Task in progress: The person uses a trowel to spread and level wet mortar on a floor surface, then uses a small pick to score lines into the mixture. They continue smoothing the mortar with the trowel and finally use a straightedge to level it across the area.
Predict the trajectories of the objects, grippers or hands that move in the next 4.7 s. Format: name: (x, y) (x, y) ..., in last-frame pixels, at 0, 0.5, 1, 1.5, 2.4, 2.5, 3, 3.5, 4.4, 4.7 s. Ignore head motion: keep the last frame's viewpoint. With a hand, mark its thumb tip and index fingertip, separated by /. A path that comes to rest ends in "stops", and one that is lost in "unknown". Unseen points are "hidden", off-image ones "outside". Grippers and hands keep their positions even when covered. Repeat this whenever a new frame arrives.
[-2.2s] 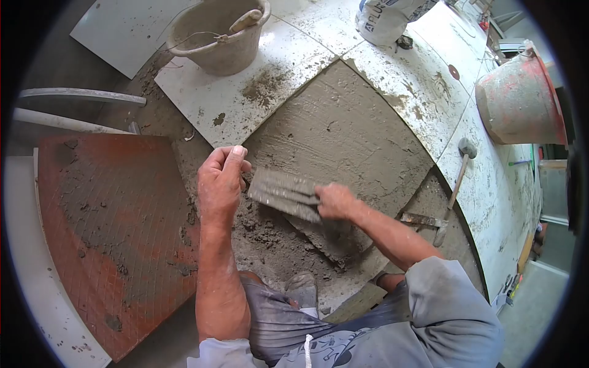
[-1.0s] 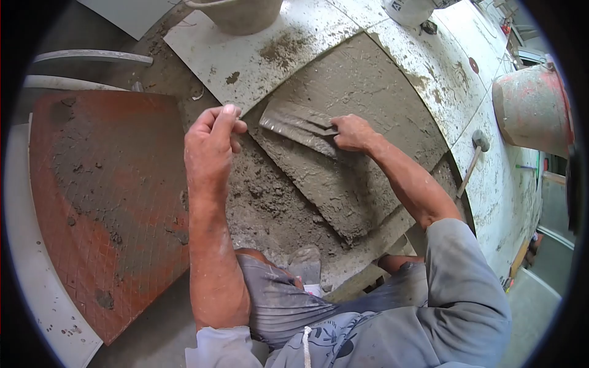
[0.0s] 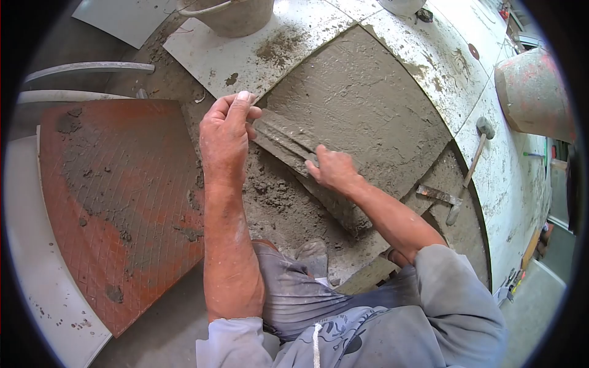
large rectangular mortar trowel: (296, 153) (309, 138) (328, 109) (363, 174) (313, 166) (320, 169) (420, 162) (409, 155) (389, 91) (378, 123)
left hand: (246, 94)/(253, 98) (224, 100)/(233, 103) (249, 91)/(256, 95) (255, 87)/(260, 93) (301, 78)/(305, 86) (305, 76)/(308, 84) (314, 77)/(316, 84) (314, 76)/(316, 86) (276, 102)/(277, 110) (295, 91)/(295, 102)
right hand: (311, 163)/(326, 157) (323, 138)/(337, 136) (338, 119)/(352, 120) (379, 189)/(390, 189) (335, 176)/(344, 172) (339, 179)/(350, 176) (429, 164)/(434, 172) (426, 158)/(430, 165) (405, 89)/(410, 93) (398, 125)/(403, 123)

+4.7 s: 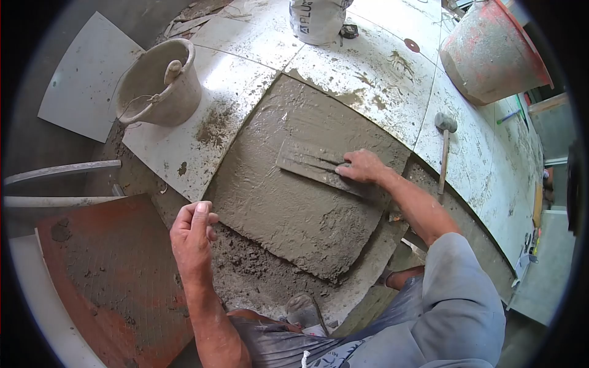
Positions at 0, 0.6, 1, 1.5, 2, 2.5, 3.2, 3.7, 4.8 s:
left hand: (201, 203)/(209, 207) (184, 228)/(192, 229) (180, 273)/(184, 271) (194, 262)/(195, 259) (201, 293)/(204, 290) (235, 338)/(240, 326) unknown
right hand: (339, 170)/(348, 163) (339, 111)/(339, 111) (318, 93)/(315, 91) (324, 95)/(323, 93) (283, 261)/(290, 257) (452, 232)/(454, 225) (514, 242)/(512, 243) (526, 268)/(523, 268) (513, 274)/(511, 277)

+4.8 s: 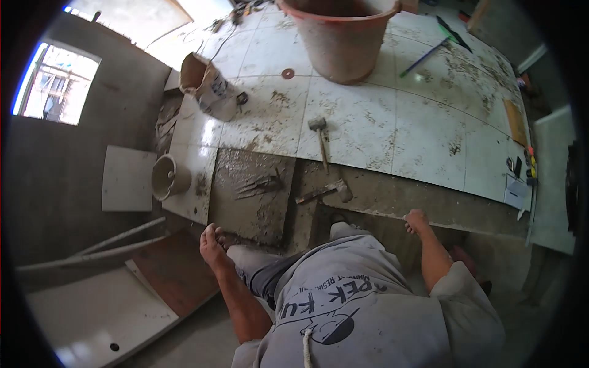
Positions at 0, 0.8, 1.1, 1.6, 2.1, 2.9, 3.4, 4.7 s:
large rectangular mortar trowel: (259, 186) (259, 186) (259, 186) (259, 186) (259, 186) (259, 186) (259, 186) (251, 243)
left hand: (208, 228)/(212, 226) (214, 279)/(218, 278) (212, 275)/(216, 274) (214, 270)/(218, 269) (215, 275)/(221, 273) (215, 248)/(220, 247) (227, 232)/(230, 233) (232, 226)/(236, 231)
right hand: (406, 218)/(407, 221) (372, 182)/(376, 185) (389, 197)/(393, 202) (387, 200)/(391, 203) (387, 202)/(390, 205) (347, 200)/(352, 200) (266, 185)/(262, 175) (310, 191)/(319, 198)

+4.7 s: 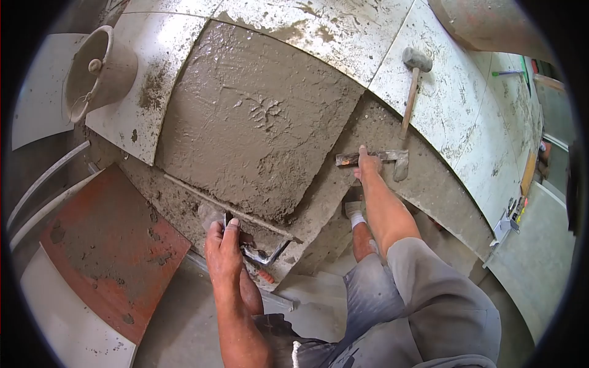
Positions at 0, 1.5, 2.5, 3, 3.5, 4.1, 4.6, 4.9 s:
large rectangular mortar trowel: (241, 221) (249, 199) stops
small pick hammer: (373, 157) (324, 151) (343, 140) (338, 138) (325, 160) (317, 159) (326, 158) (313, 166)
left hand: (233, 220)/(237, 228) (233, 216)/(235, 222) (227, 219)/(230, 226) (226, 220)/(226, 226) (222, 223)/(223, 229) (214, 221)/(214, 227) (213, 227)/(215, 230) (217, 224)/(217, 227)
right hand: (362, 150)/(366, 163) (324, 177)/(331, 179) (335, 168)/(340, 171) (332, 169)/(340, 174) (317, 190)/(323, 191) (311, 192)/(320, 196) (309, 195)/(315, 197) (304, 198)/(312, 198)

